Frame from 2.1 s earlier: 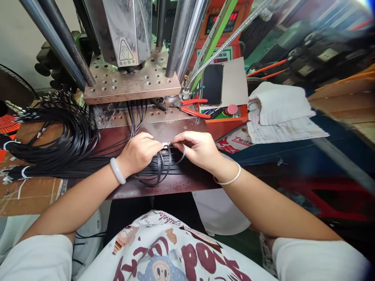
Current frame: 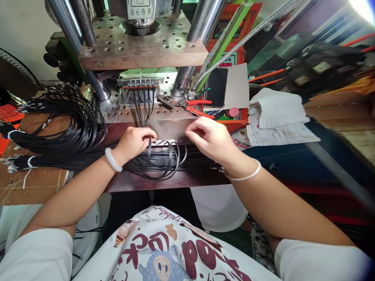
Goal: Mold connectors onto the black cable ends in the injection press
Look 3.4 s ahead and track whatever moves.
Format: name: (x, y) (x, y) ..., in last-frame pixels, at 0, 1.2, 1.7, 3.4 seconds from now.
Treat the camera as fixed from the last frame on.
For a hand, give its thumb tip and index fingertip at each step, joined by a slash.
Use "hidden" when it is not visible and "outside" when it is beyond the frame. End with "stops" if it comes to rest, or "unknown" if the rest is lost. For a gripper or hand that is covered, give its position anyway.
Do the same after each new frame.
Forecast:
slotted metal jig bar: (141, 85) (141, 85) (141, 85) (146, 109)
tied bundle of flat black cables with metal plugs: (129, 162) (137, 161) (139, 162) (139, 162)
left hand: (152, 138)/(156, 141) (148, 143)/(150, 140) (147, 147)/(148, 146) (134, 113)/(130, 109)
right hand: (181, 138)/(179, 140) (217, 149)/(209, 154) (189, 138)/(184, 143) (158, 101)/(160, 106)

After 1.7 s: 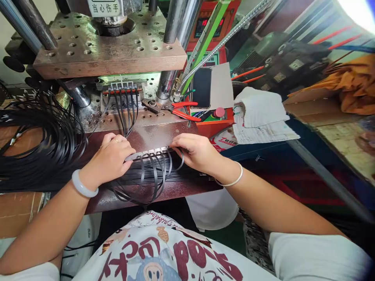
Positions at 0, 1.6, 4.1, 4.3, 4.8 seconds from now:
slotted metal jig bar: (149, 153) (152, 152) (122, 96) (124, 96) (120, 97)
slotted metal jig bar: (122, 90) (130, 116) (146, 130) stops
left hand: (133, 159)/(133, 157) (117, 121)/(113, 117) unknown
right hand: (175, 147)/(170, 152) (142, 108)/(144, 113) (139, 100)/(128, 92) (134, 98)/(132, 96) (195, 191)/(192, 189)

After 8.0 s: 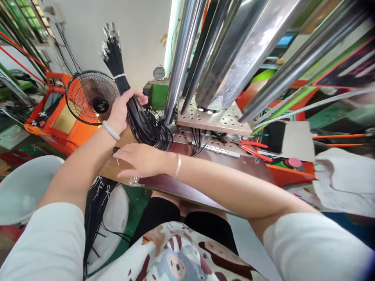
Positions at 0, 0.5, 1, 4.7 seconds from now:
tied bundle of black cables with molded ends: (136, 116) (106, 120) (8, 133) (46, 227)
tied bundle of flat black cables with metal plugs: (138, 165) (174, 166) (178, 171) (193, 174)
right hand: (119, 167)/(116, 153) (152, 156)/(159, 153) (175, 158)/(171, 156) (153, 226)/(151, 220)

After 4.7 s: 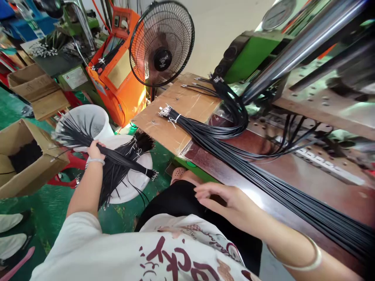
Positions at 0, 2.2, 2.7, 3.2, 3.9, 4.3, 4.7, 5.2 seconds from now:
slotted metal jig bar: hidden (292, 98) (309, 100) (309, 141) outside (334, 171) (321, 165) outside
tied bundle of black cables with molded ends: (104, 151) (158, 165) stops
tied bundle of flat black cables with metal plugs: (258, 178) (258, 178) (258, 178) (258, 178) (258, 178) (258, 178) (258, 178) (271, 159)

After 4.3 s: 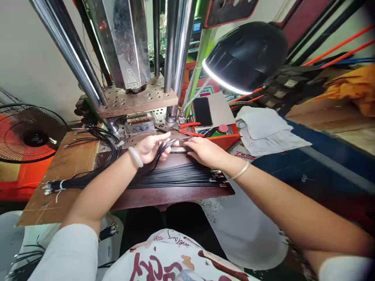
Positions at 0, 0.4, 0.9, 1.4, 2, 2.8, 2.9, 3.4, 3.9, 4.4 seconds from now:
slotted metal jig bar: (176, 149) (164, 155) (163, 153) (159, 155) (168, 151) (163, 154) stops
tied bundle of flat black cables with metal plugs: (144, 180) (144, 180) (134, 178) (142, 176) (141, 173) (141, 177) (142, 176) (144, 175) (145, 170) (122, 181)
left hand: (174, 137)/(175, 150) (83, 137)/(83, 146) (112, 168)/(115, 168) (146, 171)/(141, 167) (156, 166)/(147, 166) (143, 176)/(138, 174) (143, 173)/(138, 173) (161, 167)/(157, 170) (166, 152)/(170, 153) (150, 132)/(150, 134)
right hand: (191, 153)/(186, 151) (182, 162)/(179, 152) (200, 165)/(199, 153) (176, 152)/(172, 150) (192, 138)/(189, 139) (182, 151)/(179, 149) (183, 147)/(181, 147) (169, 161)/(163, 155) unknown

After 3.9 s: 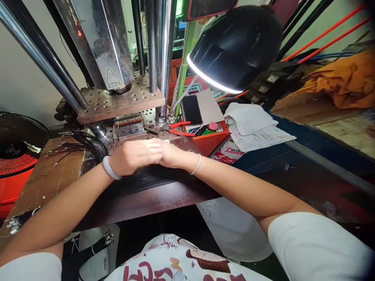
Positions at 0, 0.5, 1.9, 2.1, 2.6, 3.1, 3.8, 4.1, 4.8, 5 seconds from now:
slotted metal jig bar: (152, 158) (152, 158) (151, 166) (151, 166) (159, 164) (157, 164) stops
tied bundle of flat black cables with metal plugs: (132, 181) (108, 193) stops
left hand: (153, 159)/(158, 159) (136, 137)/(137, 138) (136, 161)/(147, 158) (139, 163)/(148, 162) (144, 164)/(151, 163) (146, 165)/(154, 165) (143, 160)/(150, 159) (143, 162)/(151, 160) (143, 163)/(151, 163) (144, 163)/(152, 163)

